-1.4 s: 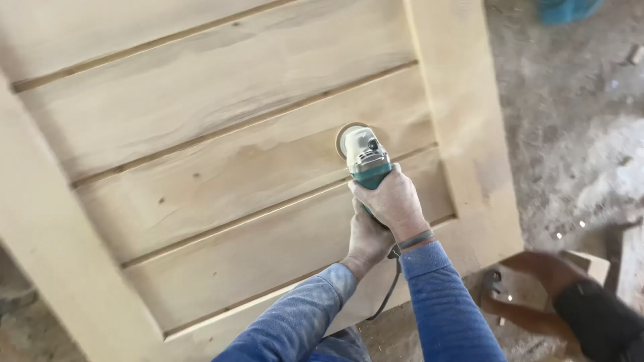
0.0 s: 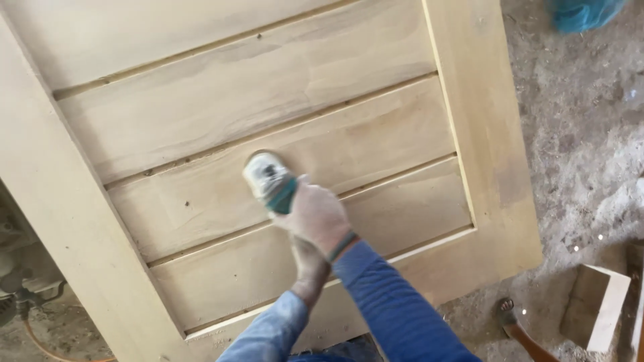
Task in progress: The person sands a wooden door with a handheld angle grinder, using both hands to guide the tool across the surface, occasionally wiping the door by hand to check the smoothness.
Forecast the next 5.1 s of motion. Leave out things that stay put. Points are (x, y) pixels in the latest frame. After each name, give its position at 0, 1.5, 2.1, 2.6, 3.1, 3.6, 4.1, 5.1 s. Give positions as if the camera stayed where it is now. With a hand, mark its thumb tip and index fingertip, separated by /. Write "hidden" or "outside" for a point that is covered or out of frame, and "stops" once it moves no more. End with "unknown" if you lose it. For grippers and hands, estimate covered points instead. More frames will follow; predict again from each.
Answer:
teal and silver angle grinder: (279, 193) (245, 217) (429, 152) (383, 155) (274, 197) (148, 228) (199, 202) (143, 207)
left hand: (337, 226)/(322, 217) (313, 248)/(290, 232) (463, 214)/(422, 179) (416, 217)/(380, 187) (315, 248)/(282, 214) (198, 267)/(173, 240) (236, 251)/(211, 222) (186, 252)/(164, 229)
right hand: (271, 215)/(298, 194) (243, 245)/(276, 212) (409, 165)/(437, 158) (368, 167)/(394, 159) (255, 215)/(293, 197) (133, 253)/(175, 224) (186, 223)/(227, 199) (123, 228)/(172, 206)

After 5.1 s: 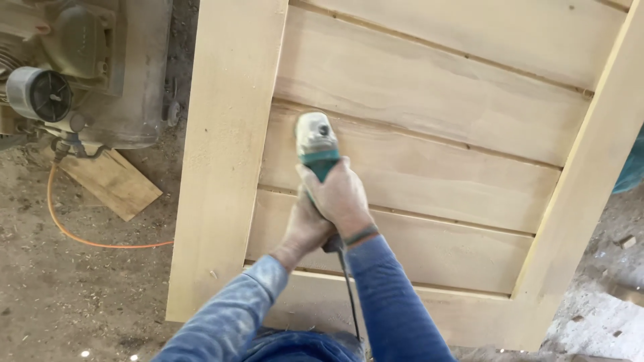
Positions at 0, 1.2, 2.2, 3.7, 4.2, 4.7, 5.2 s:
teal and silver angle grinder: (320, 159) (300, 169) (418, 209) (459, 224) (335, 192) (383, 239) (478, 263)
left hand: (349, 216)/(320, 185) (328, 220)/(299, 194) (414, 265)/(389, 225) (444, 276)/(427, 240) (361, 245)/(348, 222) (414, 277)/(398, 256) (465, 312)/(445, 273)
right hand: (301, 169)/(333, 169) (280, 180)/(314, 175) (401, 209)/(413, 205) (447, 218)/(451, 219) (319, 203)/(345, 199) (375, 253)/(392, 247) (464, 262)/(466, 262)

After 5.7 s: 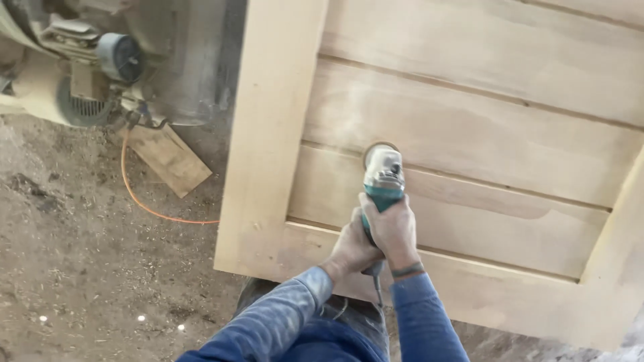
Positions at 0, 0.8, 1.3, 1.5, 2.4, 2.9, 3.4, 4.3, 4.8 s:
teal and silver angle grinder: (383, 193) (311, 208) (333, 230) (335, 224) (378, 246) (449, 266) (465, 261) (357, 236) (391, 238)
left hand: (397, 249)/(370, 216) (325, 264)/(307, 229) (353, 286)/(328, 247) (358, 281)/(332, 246) (416, 291)/(387, 258) (479, 318)/(450, 283) (460, 319)/(437, 277) (374, 291)/(353, 256) (412, 291)/(400, 268)
right hand: (364, 197)/(393, 199) (288, 214)/(325, 213) (310, 240)/(343, 230) (314, 237)/(348, 228) (362, 260)/(395, 247) (433, 275)/(461, 266) (446, 261)/(460, 257) (338, 244)/(364, 236) (372, 249)/(393, 241)

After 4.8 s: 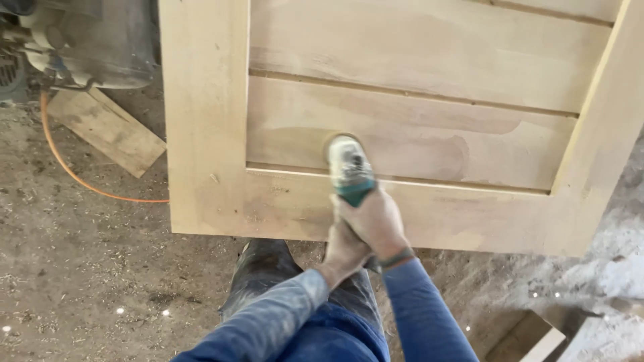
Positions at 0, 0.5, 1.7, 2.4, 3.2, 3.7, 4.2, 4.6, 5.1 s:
teal and silver angle grinder: (354, 187) (300, 172) (440, 177) (281, 161) (446, 182) (333, 150) (303, 143) (387, 158) (459, 154)
left hand: (382, 237)/(369, 218) (325, 222)/(300, 199) (436, 234)/(411, 200) (322, 204)/(297, 177) (447, 240)/(420, 205) (350, 204)/(326, 177) (338, 192)/(310, 166) (416, 209)/(382, 177) (442, 215)/(424, 179)
right hand: (336, 199)/(357, 191) (284, 180)/(314, 171) (421, 178)/(438, 180) (265, 172)/(302, 159) (430, 183)/(447, 186) (316, 156)/(345, 156) (282, 157)/(320, 148) (371, 165)/(400, 161) (445, 151)/(452, 150)

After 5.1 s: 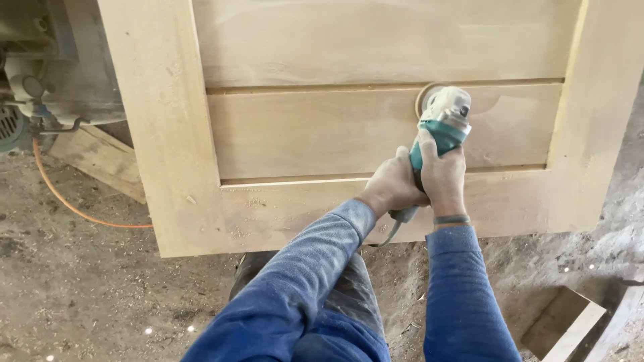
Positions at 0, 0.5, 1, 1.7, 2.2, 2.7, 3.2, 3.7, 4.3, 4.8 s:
teal and silver angle grinder: (440, 134) (293, 141) (348, 161) (305, 150) (222, 163) (404, 157) (504, 142) (498, 180) (492, 193) (484, 203)
left hand: (429, 202)/(407, 166) (323, 201)/(298, 170) (382, 210)/(356, 186) (329, 208)/(306, 179) (279, 198)/(263, 183) (435, 205)/(401, 179) (505, 200)/(475, 170) (500, 238)/(472, 197) (480, 253)/(460, 204) (478, 263)/(454, 217)
right hand: (422, 133)/(434, 129) (275, 150)/(309, 144) (329, 173)/(363, 163) (283, 158)/(320, 152) (210, 181)/(248, 161) (389, 166)/(418, 160) (494, 144)/(504, 154) (490, 183)/(496, 191) (484, 195)/(482, 200) (477, 207)/(475, 212)

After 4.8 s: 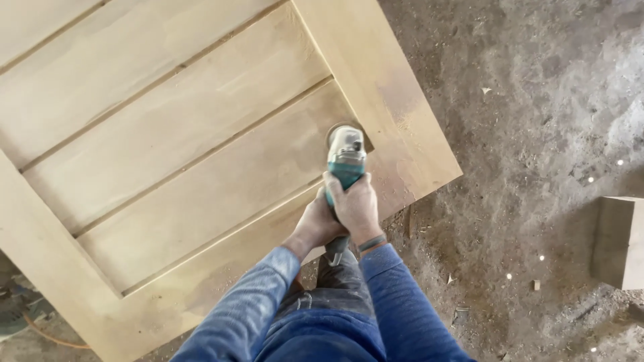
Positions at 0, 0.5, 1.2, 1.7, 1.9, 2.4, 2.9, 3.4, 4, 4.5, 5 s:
teal and silver angle grinder: (346, 169) (321, 179) (241, 206) (271, 197) (310, 180) (362, 147) (326, 152) (243, 196) (321, 165) (355, 128) (307, 158)
left hand: (358, 227)/(333, 193) (337, 236)/(309, 202) (275, 248)/(254, 224) (320, 211)/(306, 200) (356, 197)/(340, 187) (396, 183)/(362, 170) (349, 205)/(322, 182) (289, 234)/(268, 214) (362, 196)/(339, 179) (379, 181)/(351, 160) (335, 206)/(308, 180)
right hand: (327, 177)/(352, 180) (302, 187)/(329, 186) (225, 219)/(258, 206) (263, 215)/(288, 190) (301, 196)/(323, 171) (345, 160)/(373, 149) (310, 162)/(334, 157) (229, 210)/(263, 194) (307, 178)/(339, 162) (337, 137)/(365, 134) (290, 168)/(318, 163)

